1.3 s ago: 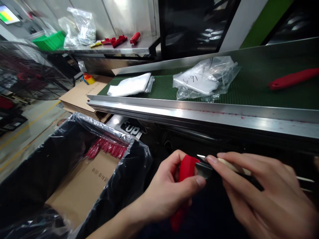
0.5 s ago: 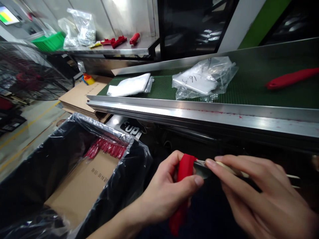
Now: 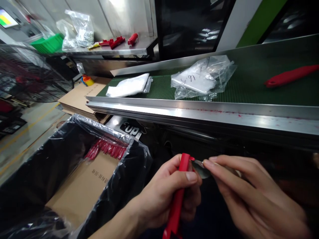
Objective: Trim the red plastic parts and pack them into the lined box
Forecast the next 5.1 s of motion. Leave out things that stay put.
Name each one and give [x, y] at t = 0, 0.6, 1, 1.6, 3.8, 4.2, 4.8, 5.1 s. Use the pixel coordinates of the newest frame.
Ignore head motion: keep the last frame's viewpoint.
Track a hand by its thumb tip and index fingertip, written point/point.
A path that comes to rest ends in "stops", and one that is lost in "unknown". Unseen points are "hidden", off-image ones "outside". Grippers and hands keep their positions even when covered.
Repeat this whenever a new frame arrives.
red plastic part: [178, 198] [180, 199] [181, 200] [181, 200] [248, 83] stops
red plastic part: [292, 76] [292, 76] [292, 76] [292, 76] outside outside [221, 192] [191, 183]
craft knife with pale handle: [234, 173] [239, 171] [236, 174] [236, 175] hidden hidden [241, 165] [211, 155]
left hand: [199, 174]/[195, 175] [202, 180]/[197, 181] [195, 173]/[197, 177] [194, 172]/[201, 192] outside outside [204, 175]/[207, 159] [192, 168]/[190, 152]
right hand: [222, 174]/[204, 164] [229, 174]/[214, 165] [224, 180]/[208, 171] [225, 182]/[208, 171] unknown

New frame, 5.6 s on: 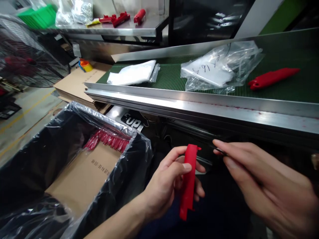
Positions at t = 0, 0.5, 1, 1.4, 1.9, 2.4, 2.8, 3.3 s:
red plastic part: [188, 181] [198, 191] [199, 193] [196, 190] [189, 177] [186, 166] [204, 191] [207, 195]
craft knife with pale handle: [239, 158] [249, 162] [249, 162] [245, 170] [238, 188] [237, 198] [255, 168] [260, 167]
left hand: [192, 166]/[195, 153] [198, 172]/[201, 158] [202, 175]/[203, 160] [197, 170]/[201, 156] [192, 160]/[195, 148] [189, 148]/[190, 137] [218, 182]/[205, 157] [221, 185]/[209, 159]
right hand: [228, 163]/[215, 145] [238, 173]/[216, 155] [240, 173]/[218, 155] [238, 181]/[209, 162] [230, 196]/[198, 182] [231, 206]/[205, 190] [240, 173]/[224, 158] [243, 174]/[225, 158]

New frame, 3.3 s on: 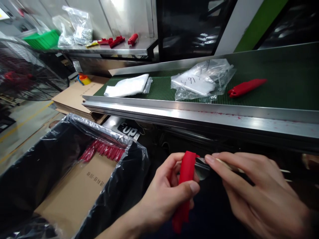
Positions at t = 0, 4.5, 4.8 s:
red plastic part: [184, 191] [168, 151] [166, 153]
craft knife with pale handle: [237, 166] [293, 131] [278, 88]
left hand: [203, 184]/[195, 162] [167, 131]/[179, 125] [166, 132]/[172, 127]
right hand: [226, 174]/[207, 160] [284, 143]/[281, 130] [272, 87]/[267, 87]

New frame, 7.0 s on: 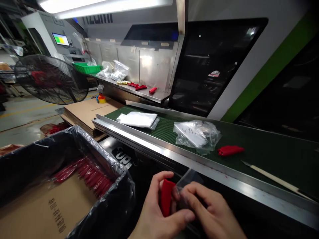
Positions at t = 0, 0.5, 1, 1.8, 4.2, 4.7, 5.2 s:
red plastic part: [166, 197] [165, 194] [191, 207] [187, 201] hidden hidden hidden
small clear plastic bag: [188, 185] [180, 195] [168, 187] [168, 182] hidden hidden hidden
left hand: [192, 209]/[172, 176] [174, 199]/[170, 182] [165, 186]/[161, 188] [166, 197]/[167, 200] unknown
right hand: [183, 191]/[181, 205] [193, 197]/[193, 184] [215, 238]/[214, 228] [205, 227]/[206, 223] unknown

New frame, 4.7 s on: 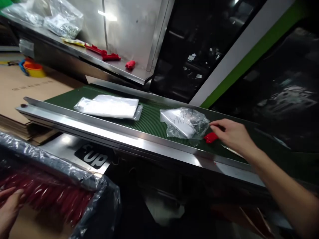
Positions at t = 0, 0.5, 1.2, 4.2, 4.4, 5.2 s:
red plastic part: [212, 137] [210, 136] [235, 191] hidden [159, 237] [169, 220]
small clear plastic bag: hidden hidden hidden [196, 129] [203, 137] [201, 214]
right hand: [209, 127]/[208, 126] [217, 131]/[219, 129] [298, 232]/outside [200, 124]/[201, 124] [210, 143]/[208, 143] [202, 206]/[194, 211]

